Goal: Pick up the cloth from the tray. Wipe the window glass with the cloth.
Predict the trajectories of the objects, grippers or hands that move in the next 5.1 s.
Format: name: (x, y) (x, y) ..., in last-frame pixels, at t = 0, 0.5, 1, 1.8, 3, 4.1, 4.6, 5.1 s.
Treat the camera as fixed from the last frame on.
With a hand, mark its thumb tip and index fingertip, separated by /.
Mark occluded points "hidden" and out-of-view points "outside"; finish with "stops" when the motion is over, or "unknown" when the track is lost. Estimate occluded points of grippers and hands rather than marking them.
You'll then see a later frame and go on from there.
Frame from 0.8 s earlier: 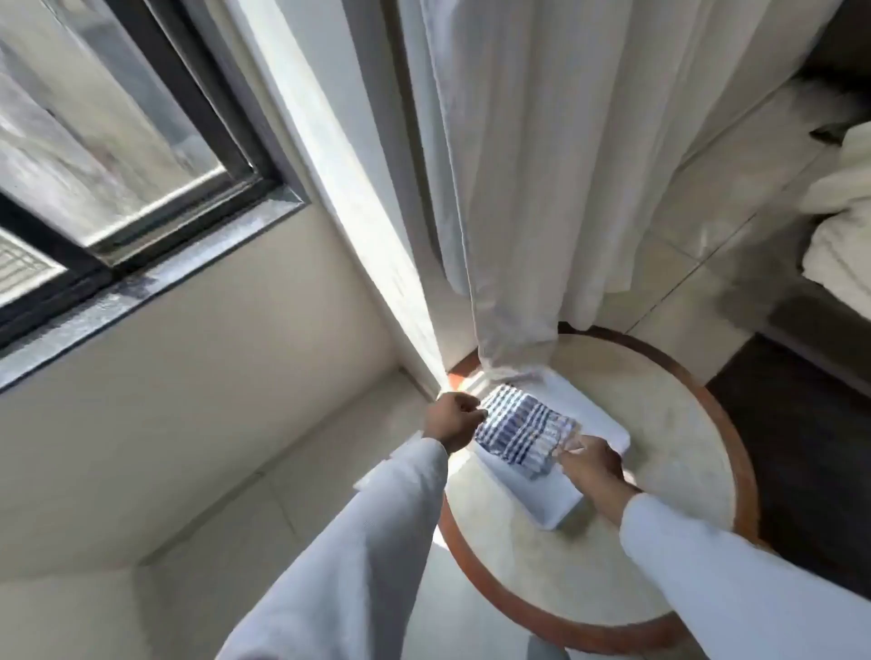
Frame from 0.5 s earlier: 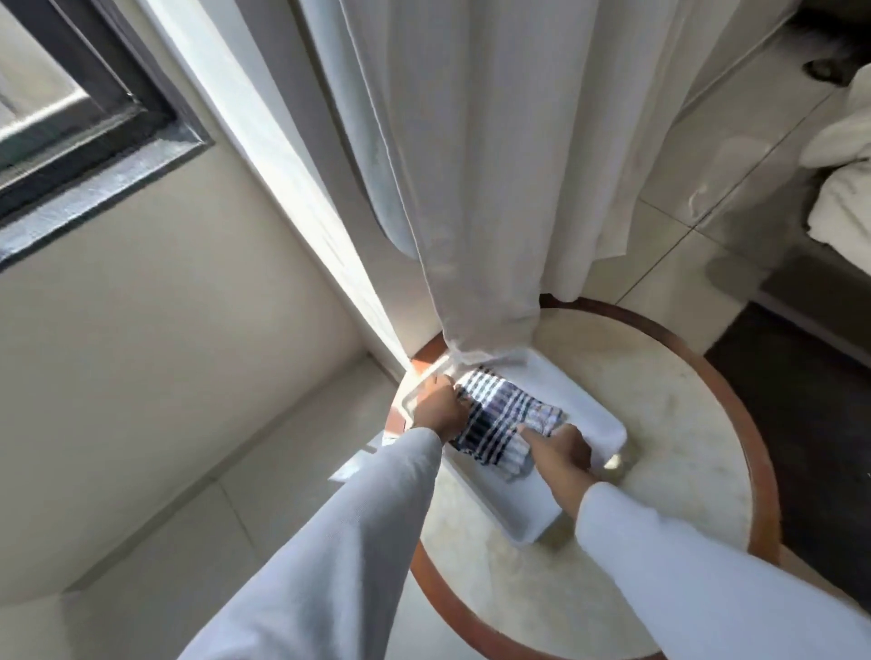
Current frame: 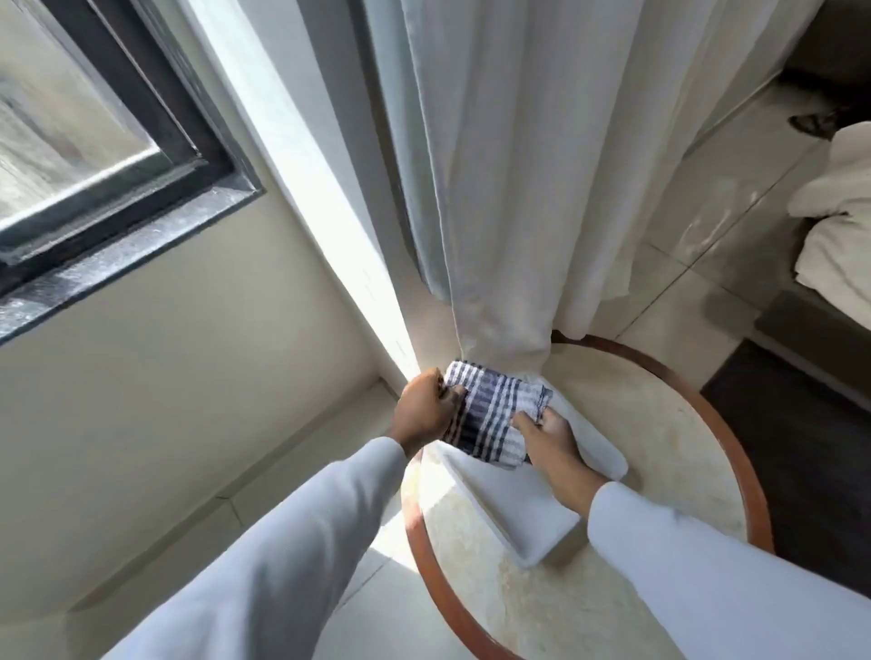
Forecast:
blue and white checked cloth: (493, 412) outside hidden hidden hidden hidden hidden hidden
left hand: (458, 387)/(441, 398) outside unknown
right hand: (516, 418)/(512, 415) outside/(1, 132) unknown

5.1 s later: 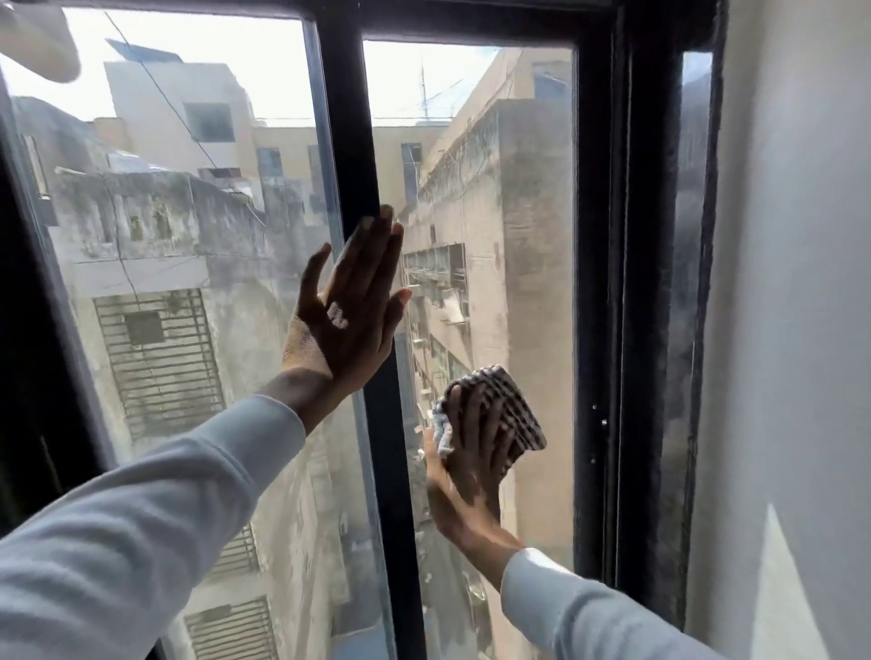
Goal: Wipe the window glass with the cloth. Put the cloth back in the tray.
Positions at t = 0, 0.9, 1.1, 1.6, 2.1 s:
blue and white checked cloth: (490, 415) (489, 428) (487, 395) outside outside
left hand: (396, 283)/(388, 218) (409, 304)/(389, 237) (434, 311)/(442, 341) (633, 518)/(637, 536) outside
right hand: (430, 433)/(462, 387) (510, 388)/(469, 415) (542, 328)/(461, 342) outside/(743, 570) unknown

